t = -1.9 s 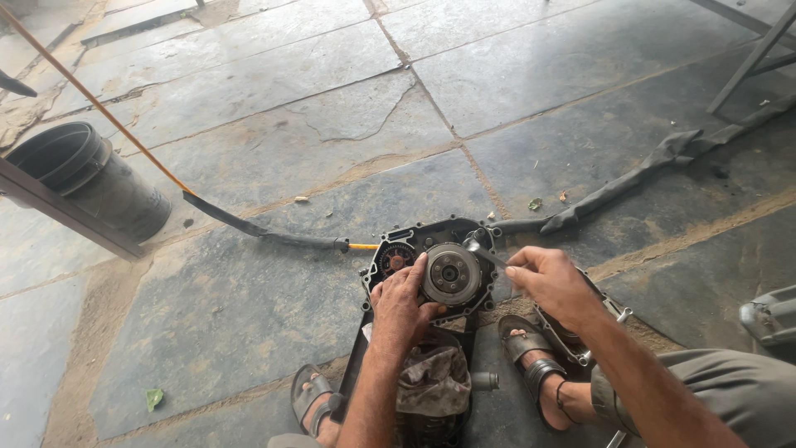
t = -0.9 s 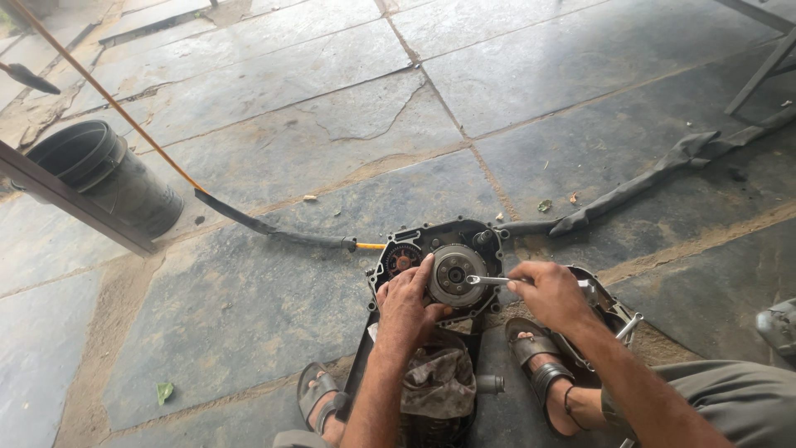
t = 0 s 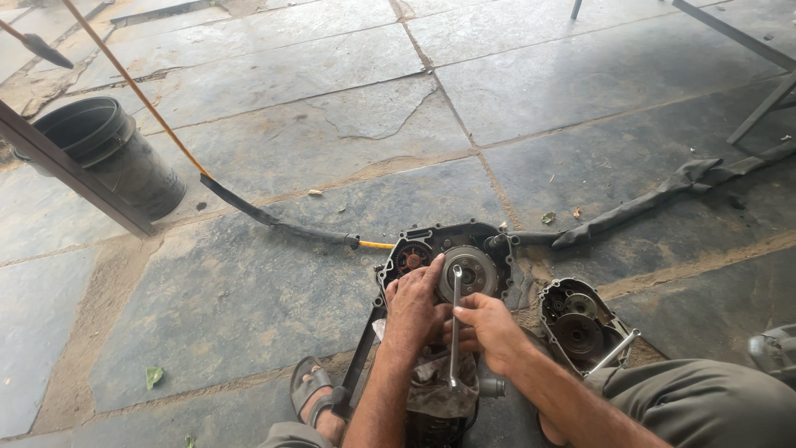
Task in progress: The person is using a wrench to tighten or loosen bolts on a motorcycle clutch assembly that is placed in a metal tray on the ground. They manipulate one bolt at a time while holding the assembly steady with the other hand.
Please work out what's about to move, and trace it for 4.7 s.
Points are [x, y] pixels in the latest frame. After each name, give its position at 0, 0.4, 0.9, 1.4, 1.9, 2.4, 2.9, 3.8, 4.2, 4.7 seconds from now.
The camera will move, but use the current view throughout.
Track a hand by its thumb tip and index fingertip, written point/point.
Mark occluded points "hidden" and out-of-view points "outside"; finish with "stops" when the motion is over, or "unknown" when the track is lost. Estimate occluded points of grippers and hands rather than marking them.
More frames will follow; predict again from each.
silver ring wrench: [455, 326] [456, 329] [511, 278] [459, 345] [514, 294] [481, 347] [527, 301] [475, 340] [527, 314] [503, 303]
right hand: [456, 307]/[450, 309] [457, 307]/[451, 313] [495, 275]/[495, 274] [460, 328]/[452, 334] [498, 290]/[498, 290] [479, 327]/[473, 337] [515, 301]/[512, 305] [475, 322]/[464, 332] [511, 312]/[509, 315] [499, 291]/[491, 296]

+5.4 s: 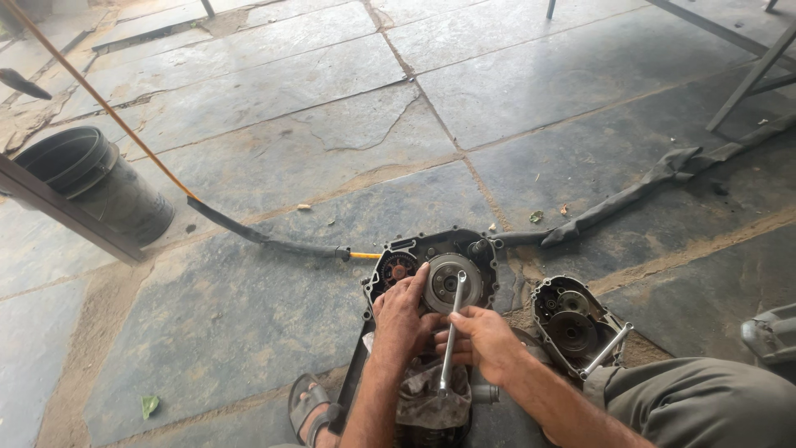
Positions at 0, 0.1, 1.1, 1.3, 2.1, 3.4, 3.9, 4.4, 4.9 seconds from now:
silver ring wrench: [453, 331] [458, 333] [453, 329] [443, 330] [458, 339] [456, 355] [449, 357] [495, 327] [478, 355]
right hand: [455, 315]/[446, 322] [459, 315]/[452, 323] [450, 310]/[445, 313] [445, 309]/[441, 316] [454, 319]/[450, 325] [457, 343]/[449, 352] [449, 342]/[442, 349] [482, 322]/[480, 327] [476, 340]/[472, 351]

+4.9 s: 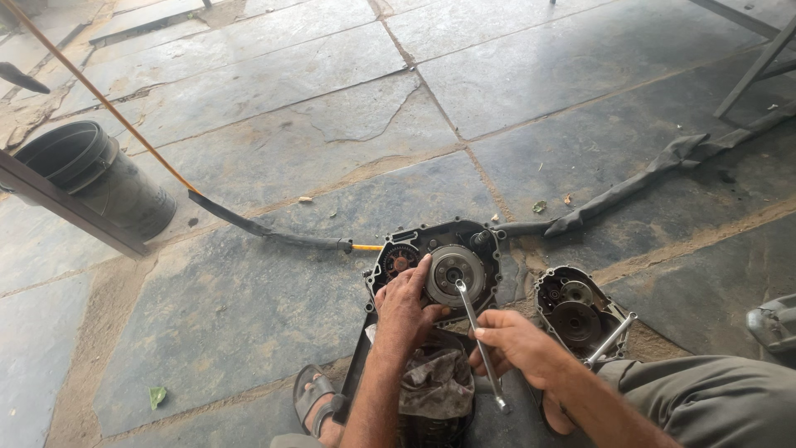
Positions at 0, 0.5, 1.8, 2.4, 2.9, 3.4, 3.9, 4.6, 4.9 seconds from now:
silver ring wrench: [480, 343] [464, 346] [474, 335] [489, 314] [467, 321] [516, 272] [449, 316] [452, 316] [507, 262]
right hand: [478, 329]/[474, 339] [462, 331]/[454, 338] [470, 320]/[463, 326] [481, 300]/[476, 307] [466, 301]/[459, 306] [508, 265]/[509, 262] [449, 296]/[444, 301] [452, 298]/[448, 304] [491, 262]/[495, 255]

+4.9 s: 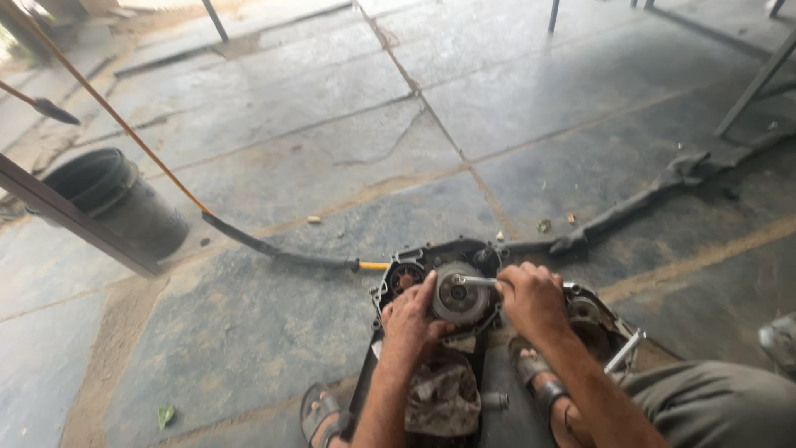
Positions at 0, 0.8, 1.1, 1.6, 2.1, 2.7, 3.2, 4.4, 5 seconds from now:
silver ring wrench: [512, 284] [443, 348] [446, 349] [502, 286] [454, 363] [442, 363] [508, 320] [517, 303] [500, 351]
right hand: [497, 284]/[501, 277] [444, 327]/[441, 334] [446, 331]/[442, 340] [486, 289]/[491, 282] [453, 343]/[449, 352] [445, 341]/[439, 349] [497, 315]/[497, 319] [507, 303]/[509, 309] [498, 335]/[490, 344]

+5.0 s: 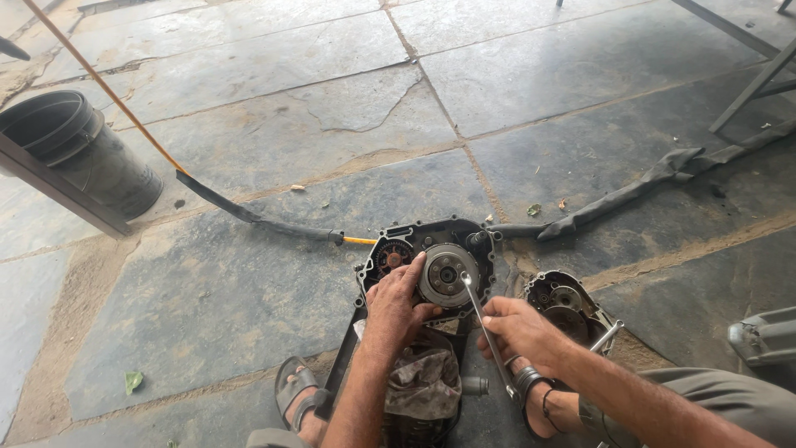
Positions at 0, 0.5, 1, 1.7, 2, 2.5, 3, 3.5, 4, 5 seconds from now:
silver ring wrench: [488, 332] [521, 280] [491, 314] [461, 322] [461, 322] [495, 307] [487, 282] [448, 317] [500, 268] [439, 327]
right hand: [486, 317]/[477, 325] [512, 276]/[509, 282] [489, 298]/[484, 308] [466, 304]/[455, 312] [465, 301]/[453, 308] [491, 294]/[485, 302] [487, 283]/[482, 288] [451, 299]/[443, 305] [494, 264]/[494, 269] [444, 310]/[434, 320]

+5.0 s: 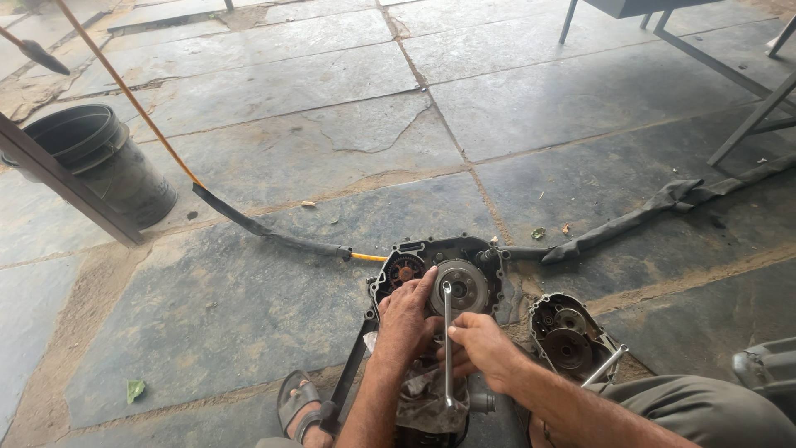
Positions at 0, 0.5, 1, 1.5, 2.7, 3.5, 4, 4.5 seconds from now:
silver ring wrench: [448, 343] [456, 342] [514, 266] [461, 364] [486, 360] [520, 303] [484, 328] [480, 362]
right hand: [453, 327]/[443, 336] [454, 327]/[445, 330] [502, 265]/[505, 265] [460, 344]/[453, 352] [483, 345]/[479, 355] [508, 302]/[511, 299] [482, 312]/[476, 320] [479, 346]/[473, 353]

